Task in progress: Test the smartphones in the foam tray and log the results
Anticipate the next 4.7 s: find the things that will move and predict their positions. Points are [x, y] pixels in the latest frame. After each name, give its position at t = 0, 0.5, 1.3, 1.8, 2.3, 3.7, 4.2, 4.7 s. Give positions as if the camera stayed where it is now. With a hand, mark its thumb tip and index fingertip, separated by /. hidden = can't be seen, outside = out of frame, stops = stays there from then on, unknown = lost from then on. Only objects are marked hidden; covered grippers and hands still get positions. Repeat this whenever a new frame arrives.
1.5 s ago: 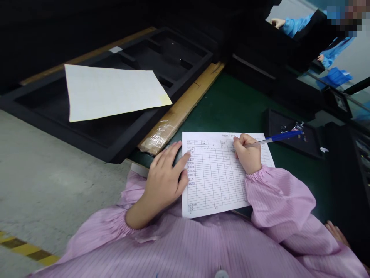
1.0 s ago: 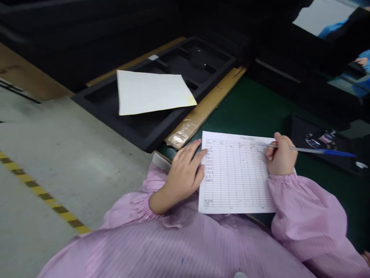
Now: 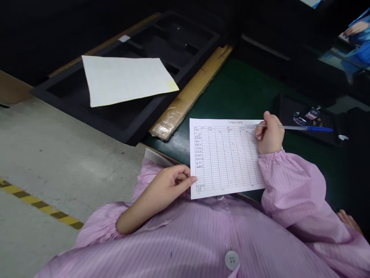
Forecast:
printed log sheet: [228, 158] [228, 149] [224, 60] [246, 78] [248, 84] [253, 72] stops
blue ballpoint pen: [294, 127] [298, 127] [303, 136] [319, 105] [304, 95] [252, 101] stops
left hand: [202, 179]/[195, 185] [190, 162]/[182, 166] [180, 55]/[166, 25] [229, 81]/[225, 64] [240, 104]/[243, 91] unknown
right hand: [266, 110]/[267, 125] [271, 110]/[268, 125] [292, 103]/[278, 110] [325, 84]/[330, 83] [302, 83]/[310, 86] [239, 170]/[245, 154] outside outside

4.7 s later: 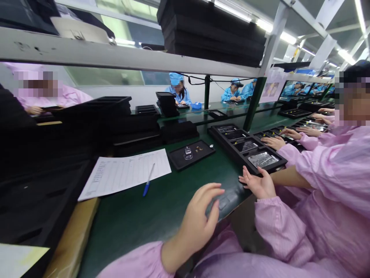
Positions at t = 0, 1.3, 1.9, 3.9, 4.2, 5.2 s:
black foam phone tray: [245, 146] [216, 188] [191, 214] [180, 212] stops
smartphone with yellow sticker: hidden [189, 227] [117, 244] stops
left hand: [219, 197]/[225, 191] [125, 220]/[136, 220] [100, 272]/[86, 259] [132, 231]/[116, 224] [142, 224]/[115, 216] [166, 239]/[159, 210]
right hand: [255, 169]/[249, 167] [240, 164]/[235, 166] [224, 235]/[222, 253] [210, 185]/[224, 168] [196, 202]/[205, 177] [173, 223]/[175, 204]

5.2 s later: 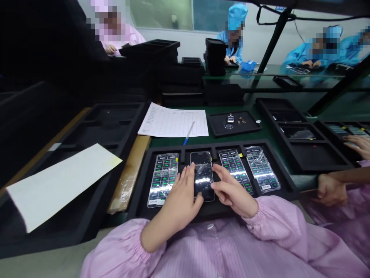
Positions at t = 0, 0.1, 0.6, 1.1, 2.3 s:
left hand: [197, 190]/[194, 164] [197, 191]/[194, 165] [151, 194]/[141, 169] [190, 211]/[201, 193] [187, 180]/[189, 162]
right hand: [210, 184]/[209, 166] [209, 186]/[208, 168] [280, 170]/[285, 161] [234, 194]/[229, 177] [254, 167]/[253, 153]

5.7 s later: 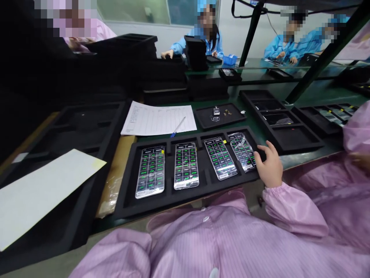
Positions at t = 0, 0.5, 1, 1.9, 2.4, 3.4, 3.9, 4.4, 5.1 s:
right hand: [256, 153]/[257, 148] [256, 152]/[257, 146] [255, 152]/[258, 145] [255, 151]/[258, 145] [255, 151]/[258, 145] [254, 152]/[258, 145] [254, 152]/[258, 145] [254, 151]/[257, 144] [256, 160]/[248, 154]

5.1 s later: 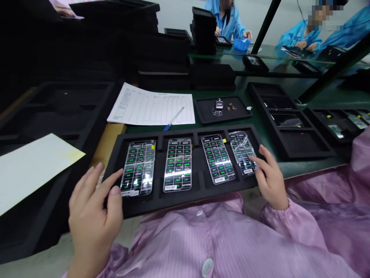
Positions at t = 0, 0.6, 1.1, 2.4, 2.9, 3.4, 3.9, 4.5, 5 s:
smartphone with yellow sticker: [139, 168] [139, 168] [139, 168] [139, 168] [137, 167] [119, 165] [167, 157] [161, 154] [157, 153]
small USB test plug: hidden hidden hidden hidden [234, 107] [227, 125] [206, 173] [188, 185] [180, 185]
left hand: [121, 186]/[126, 166] [155, 202]/[167, 185] [120, 208]/[128, 188] [131, 170]/[111, 153] [125, 162]/[121, 152] [119, 165]/[115, 156] [158, 160]/[158, 152] [151, 156]/[150, 149] [149, 156]/[148, 147]
right hand: [257, 167]/[248, 158] [223, 182]/[213, 173] [228, 180]/[221, 168] unknown

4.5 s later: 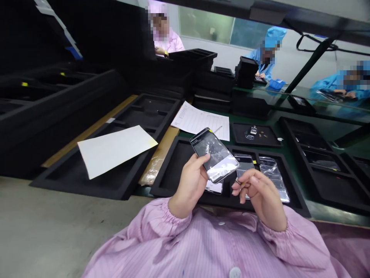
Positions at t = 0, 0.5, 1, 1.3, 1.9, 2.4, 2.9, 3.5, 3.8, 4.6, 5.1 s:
smartphone with yellow sticker: [214, 155] [213, 154] [213, 153] [215, 154] [220, 157] [223, 163] [227, 168] stops
small USB test plug: [238, 181] [227, 182] [225, 184] [227, 184] [237, 187] hidden hidden hidden hidden hidden hidden
left hand: [212, 154]/[210, 150] [212, 153]/[208, 148] [214, 154]/[208, 147] [215, 155]/[209, 148] [219, 158]/[213, 151] [231, 183]/[219, 153] [228, 187]/[223, 154] [227, 189]/[225, 154] [227, 188]/[224, 154] [218, 171]/[224, 159] [212, 159]/[226, 159]
right hand: [248, 178]/[240, 183] [228, 183]/[232, 175] [227, 186]/[237, 183] [228, 185]/[239, 182] [226, 187]/[243, 167] [223, 198]/[238, 166] [222, 199]/[240, 170] [222, 199]/[241, 170] [222, 198]/[241, 169] [221, 200]/[240, 168] [221, 201]/[239, 168]

